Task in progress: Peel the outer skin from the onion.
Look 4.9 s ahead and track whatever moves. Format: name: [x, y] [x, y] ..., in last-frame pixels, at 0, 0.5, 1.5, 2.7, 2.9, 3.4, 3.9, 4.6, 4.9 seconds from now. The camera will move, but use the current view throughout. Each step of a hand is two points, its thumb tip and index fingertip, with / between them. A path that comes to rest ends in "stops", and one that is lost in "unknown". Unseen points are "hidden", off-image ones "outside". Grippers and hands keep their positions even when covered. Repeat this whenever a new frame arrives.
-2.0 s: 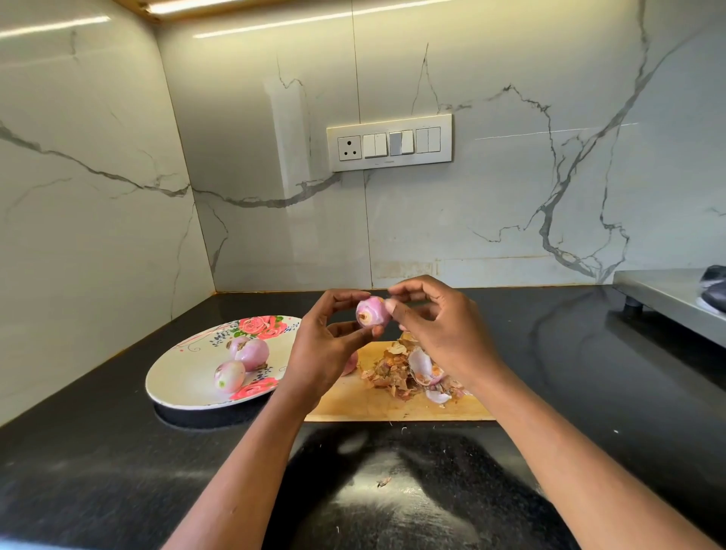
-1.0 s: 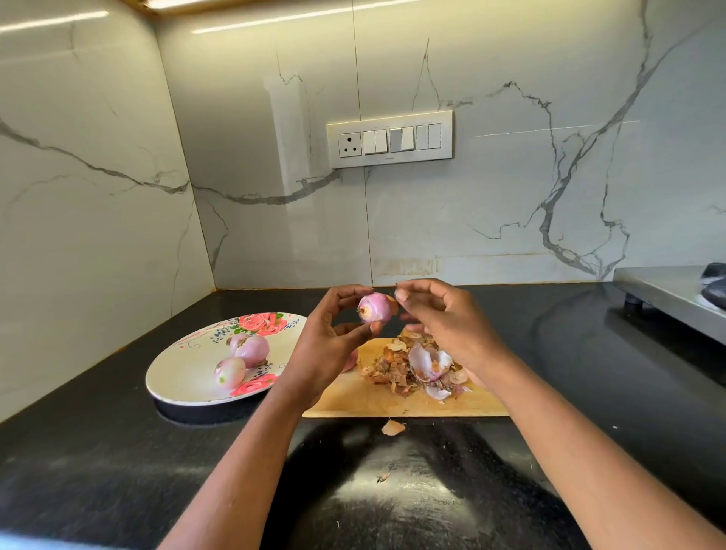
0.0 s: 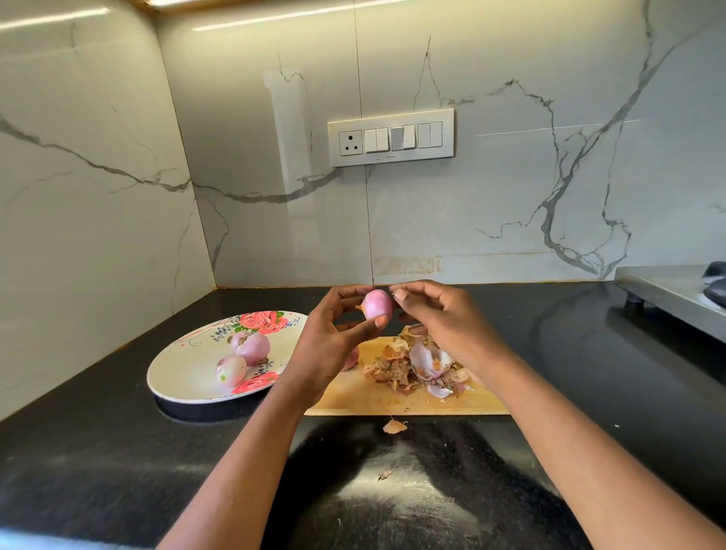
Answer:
left hand: [385, 320]/[372, 291] [379, 317]/[376, 296] [375, 310]/[379, 299] [357, 290]/[367, 303] [363, 295]/[367, 300] [361, 295]/[364, 306] [363, 299]/[361, 311] stops
right hand: [397, 292]/[391, 288] [410, 288]/[407, 293] [412, 287]/[408, 290] [393, 295]/[389, 294] [380, 306]/[382, 296] [384, 307]/[385, 298] [386, 312]/[387, 306] stops

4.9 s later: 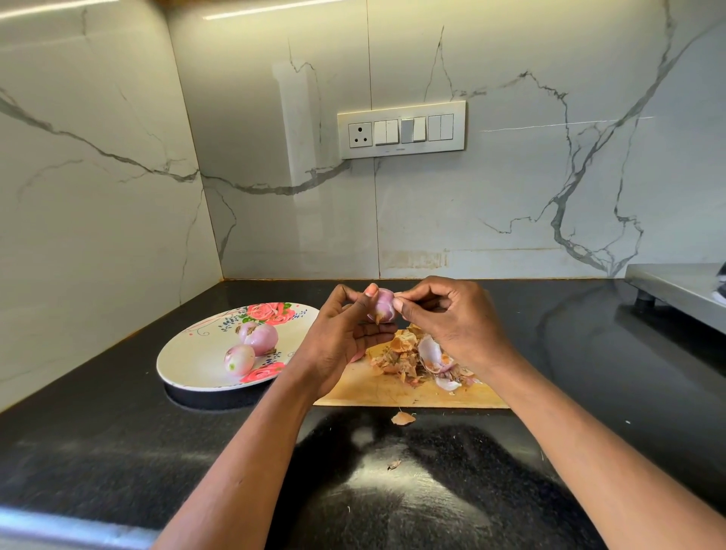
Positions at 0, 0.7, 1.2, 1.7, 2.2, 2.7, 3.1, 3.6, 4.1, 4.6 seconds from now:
left hand: [373, 291]/[373, 307] [369, 286]/[371, 298] [384, 294]/[376, 291] [372, 289]/[379, 288] [377, 291]/[378, 287] [376, 291]/[377, 291] [374, 289]/[376, 289] [373, 286]/[385, 290] [370, 288]/[384, 284] [375, 290]/[390, 283]
right hand: [397, 306]/[397, 298] [399, 295]/[398, 283] [393, 299]/[400, 270] [409, 304]/[404, 297] [395, 300]/[395, 286] [402, 297]/[400, 291] [394, 303]/[395, 286] [388, 322]/[387, 280] [388, 309]/[388, 288] [386, 319]/[402, 309]

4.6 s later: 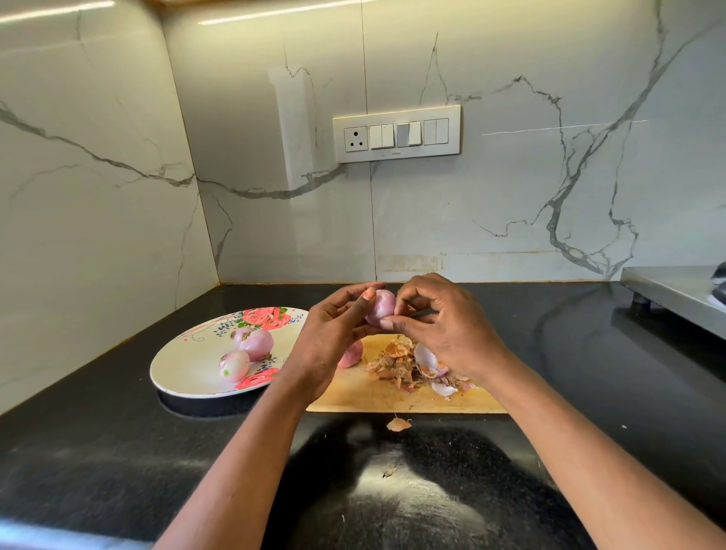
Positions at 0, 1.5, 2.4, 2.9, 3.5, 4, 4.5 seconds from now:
left hand: [369, 295]/[385, 287] [385, 312]/[382, 285] [388, 316]/[375, 289] [389, 323]/[376, 296] [386, 313]/[374, 283] [382, 308]/[379, 286] [389, 313]/[381, 291]
right hand: [381, 323]/[397, 313] [408, 286]/[404, 288] [401, 297]/[396, 290] [400, 297]/[399, 295] [401, 289]/[397, 286] [393, 300]/[392, 286] [403, 300]/[408, 298]

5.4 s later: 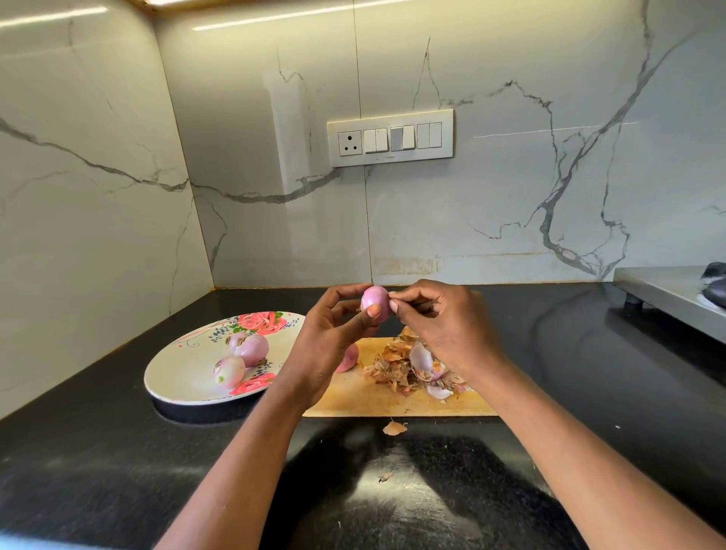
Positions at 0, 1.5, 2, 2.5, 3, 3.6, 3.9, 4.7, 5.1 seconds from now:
left hand: [380, 311]/[373, 291] [372, 302]/[376, 296] [355, 293]/[370, 297] [360, 291]/[374, 293] [371, 298]/[380, 295] [355, 289]/[372, 295] [368, 296]/[374, 293] [364, 296]/[374, 294] [388, 320]/[377, 289]

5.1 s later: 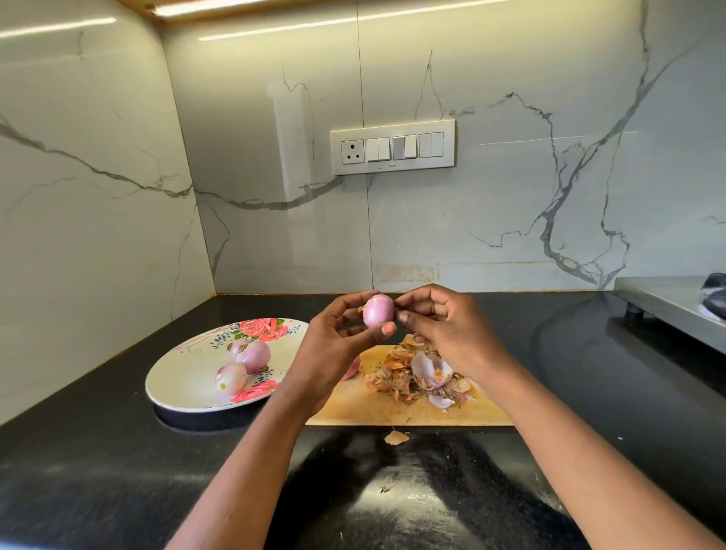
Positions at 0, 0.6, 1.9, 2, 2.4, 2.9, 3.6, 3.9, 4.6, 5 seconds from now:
left hand: [390, 330]/[379, 299] [388, 339]/[373, 300] [378, 308]/[378, 291] [376, 310]/[378, 295] [396, 326]/[386, 298] [398, 338]/[379, 298] [387, 332]/[373, 294] [388, 331]/[374, 293] [399, 331]/[377, 294] [390, 318]/[383, 299]
right hand: [395, 313]/[396, 302] [390, 311]/[385, 296] [400, 294]/[399, 295] [397, 300]/[394, 295] [400, 300]/[399, 302] [403, 296]/[391, 303] [397, 328]/[401, 315] [391, 314]/[389, 306] [401, 296]/[394, 301] [408, 296]/[404, 302]

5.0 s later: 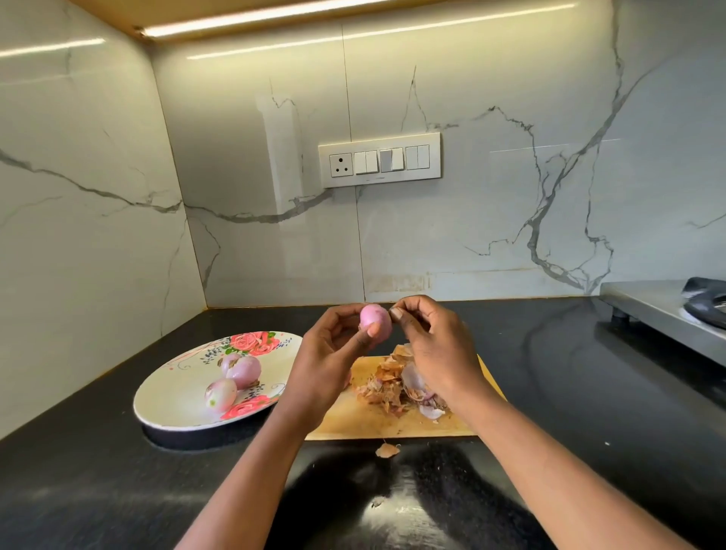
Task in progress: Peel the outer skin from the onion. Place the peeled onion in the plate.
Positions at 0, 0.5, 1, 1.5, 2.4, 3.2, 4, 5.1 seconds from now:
small pink onion: [375, 322] [379, 317] [368, 330] [360, 325] [367, 326] [367, 329] [258, 335] hidden
left hand: [378, 330]/[372, 312] [399, 343]/[375, 299] [377, 351]/[370, 314] [378, 340]/[358, 307] [387, 346]/[362, 307] [385, 348]/[364, 309] [190, 352]/[193, 340] [233, 346]/[235, 336]
right hand: [396, 308]/[392, 314] [399, 303]/[392, 308] [390, 318]/[382, 330] [387, 312]/[374, 321] [379, 315]/[375, 314] [377, 316]/[375, 315] [254, 343]/[252, 316] [274, 348]/[275, 343]

